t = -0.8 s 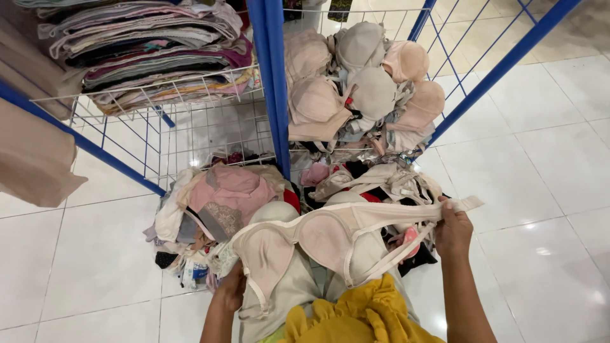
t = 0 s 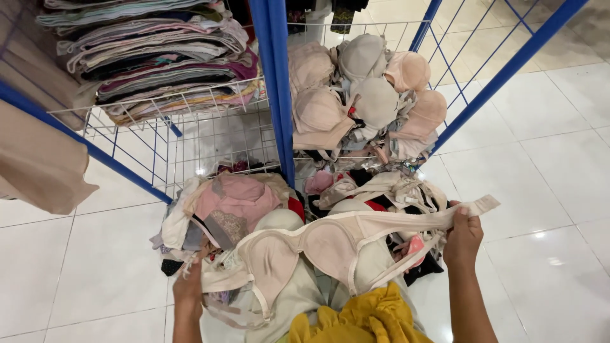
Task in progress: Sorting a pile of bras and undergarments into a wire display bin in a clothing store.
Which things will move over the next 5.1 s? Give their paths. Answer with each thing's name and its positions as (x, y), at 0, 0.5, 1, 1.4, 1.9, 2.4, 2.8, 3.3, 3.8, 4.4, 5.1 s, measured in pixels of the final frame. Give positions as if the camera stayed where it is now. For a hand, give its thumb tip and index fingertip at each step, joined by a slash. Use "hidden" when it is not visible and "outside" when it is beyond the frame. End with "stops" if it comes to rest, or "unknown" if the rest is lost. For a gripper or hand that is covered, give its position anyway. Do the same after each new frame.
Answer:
pale pink padded bra: (305, 248) (306, 253) (306, 250) (307, 252) (303, 251) (312, 251) (311, 249) (312, 246) (317, 247) (332, 238) (324, 238)
left hand: (200, 260)/(197, 271) (327, 241)/(307, 205) (321, 245)/(320, 210) (336, 252)/(317, 216) (325, 251)/(324, 214) (326, 233)/(323, 229) (332, 244)/(333, 229) (331, 247)/(335, 227) (326, 252)/(336, 230) (267, 237)/(271, 221) (255, 285)/(247, 246)
right hand: (463, 208)/(453, 205) (342, 237)/(332, 235) (333, 243)/(331, 231) (345, 238)/(341, 231) (331, 249)/(327, 236) (362, 244)/(352, 230) (352, 241)/(359, 240) (353, 242)/(358, 241) (358, 242)/(361, 238) (412, 213)/(410, 206) (391, 259)/(386, 225)

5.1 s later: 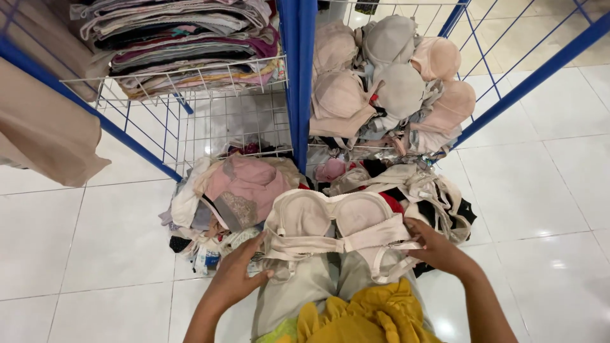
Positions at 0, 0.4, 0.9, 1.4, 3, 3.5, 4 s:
pale pink padded bra: (335, 227) (336, 228) (344, 182) (331, 229) (350, 225) stops
beige lace bra: (444, 194) (444, 194) (444, 194) (444, 194) (459, 190) (512, 164) (454, 183)
left hand: (266, 270)/(260, 230) (276, 216)/(278, 211) (241, 196)/(240, 180) (254, 268)/(258, 254) unknown
right hand: (405, 254)/(402, 219) (397, 209)/(396, 206) (461, 174)/(462, 167) (424, 242)/(410, 231) (446, 238)/(448, 236) (496, 185)/(501, 176) (451, 127)/(454, 118)

